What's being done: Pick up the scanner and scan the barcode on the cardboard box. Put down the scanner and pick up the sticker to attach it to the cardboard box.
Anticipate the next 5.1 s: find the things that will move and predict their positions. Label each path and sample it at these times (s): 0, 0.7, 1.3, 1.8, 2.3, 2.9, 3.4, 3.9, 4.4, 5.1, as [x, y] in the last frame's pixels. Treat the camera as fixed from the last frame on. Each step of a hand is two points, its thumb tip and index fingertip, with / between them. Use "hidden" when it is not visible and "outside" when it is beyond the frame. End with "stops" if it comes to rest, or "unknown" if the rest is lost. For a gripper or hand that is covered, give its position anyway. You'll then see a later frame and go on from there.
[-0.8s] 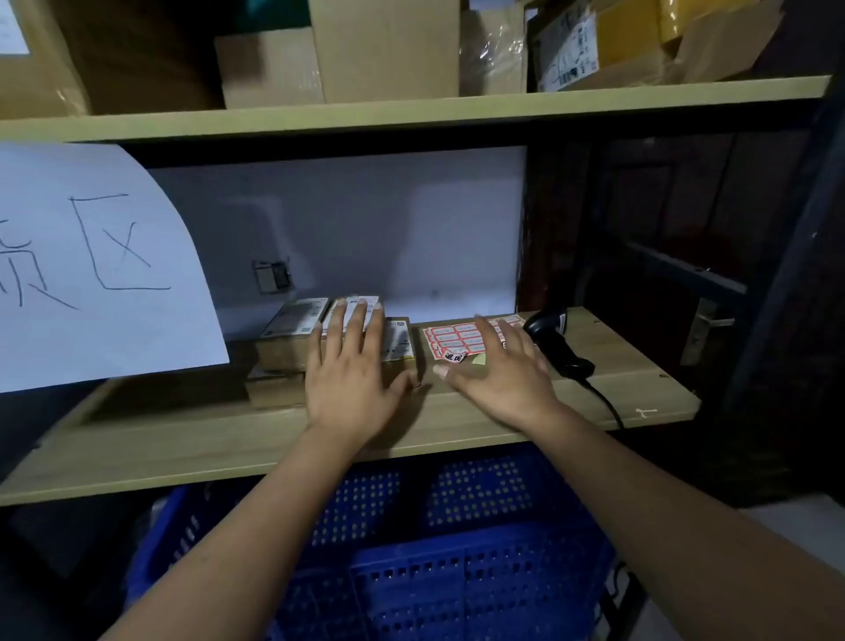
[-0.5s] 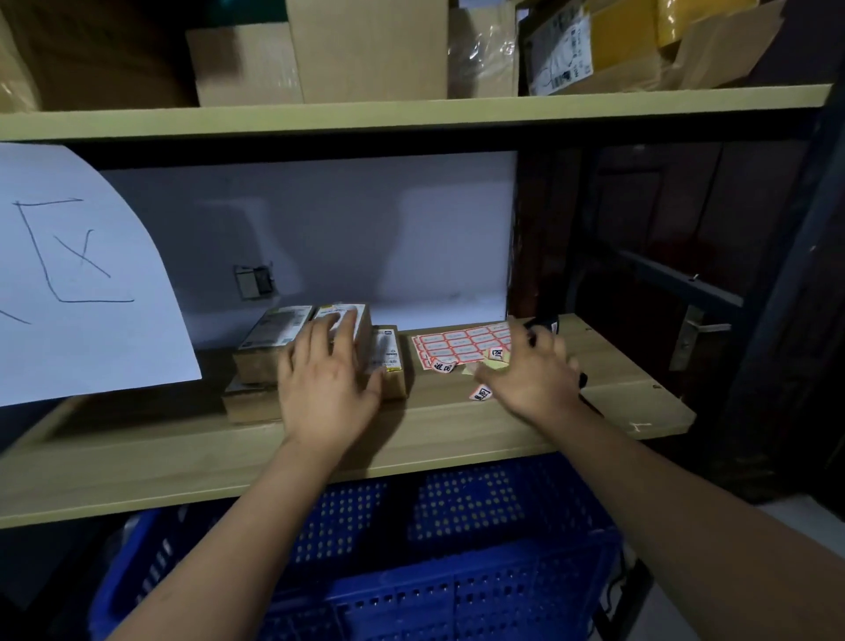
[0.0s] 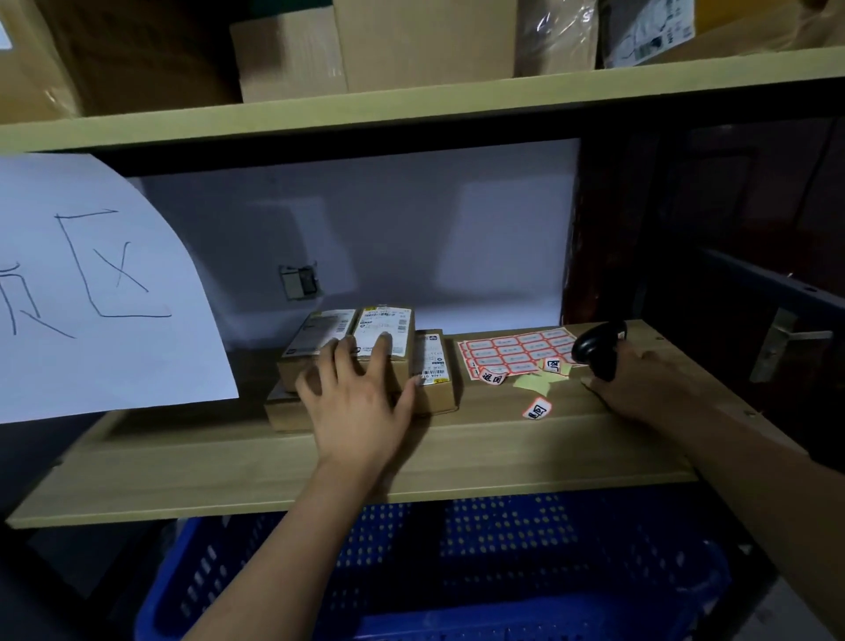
black handheld barcode scanner: [607, 352] [681, 357] [554, 434] [532, 442] [520, 435] [602, 362] [616, 353] [627, 366] [635, 382] [635, 382]
small cardboard box with shipping label: [383, 344] [409, 345] [417, 375] [413, 380] [412, 380] [394, 372] [401, 370] [400, 375] [402, 379] [417, 377]
red-bordered sticker with black characters: [537, 410] [537, 410] [537, 410] [537, 410] [537, 410] [537, 410] [537, 410] [537, 410] [532, 413] [417, 403]
left hand: [415, 375]/[382, 335] [429, 418]/[425, 383] [439, 458]/[447, 430] [431, 463]/[445, 433] [429, 464]/[442, 432] [409, 450]/[413, 421] [420, 442]/[418, 407] [418, 444]/[413, 412] [423, 448]/[416, 418] [438, 448]/[429, 421]
right hand: [585, 381]/[610, 352] [652, 345]/[658, 349] [526, 475]/[503, 500] [497, 429]/[479, 467] [500, 431]/[487, 478] [577, 339]/[588, 347] [600, 379]/[628, 336] [608, 394]/[645, 355] [535, 402]/[542, 404] [418, 388]/[457, 382]

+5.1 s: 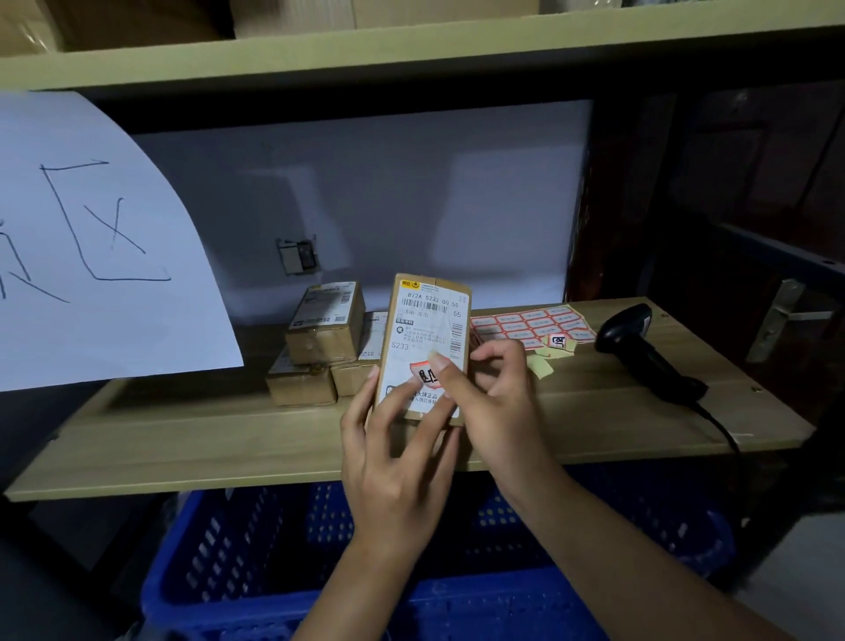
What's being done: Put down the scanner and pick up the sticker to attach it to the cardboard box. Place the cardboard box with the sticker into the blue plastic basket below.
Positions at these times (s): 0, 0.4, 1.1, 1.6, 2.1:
small cardboard box with shipping label: [425, 349] [439, 365] [447, 415] [451, 551] [457, 504]
red-bordered sticker with black characters: [426, 374] [438, 387] [435, 436] [434, 539] [438, 489]
left hand: [446, 421]/[438, 393] [461, 434]/[442, 399] [464, 493]/[420, 433] [434, 618]/[420, 527] [432, 536]/[432, 485]
right hand: [428, 359]/[467, 354] [448, 373]/[481, 346] [447, 416]/[491, 360] [496, 515]/[488, 485] [474, 505]/[475, 477]

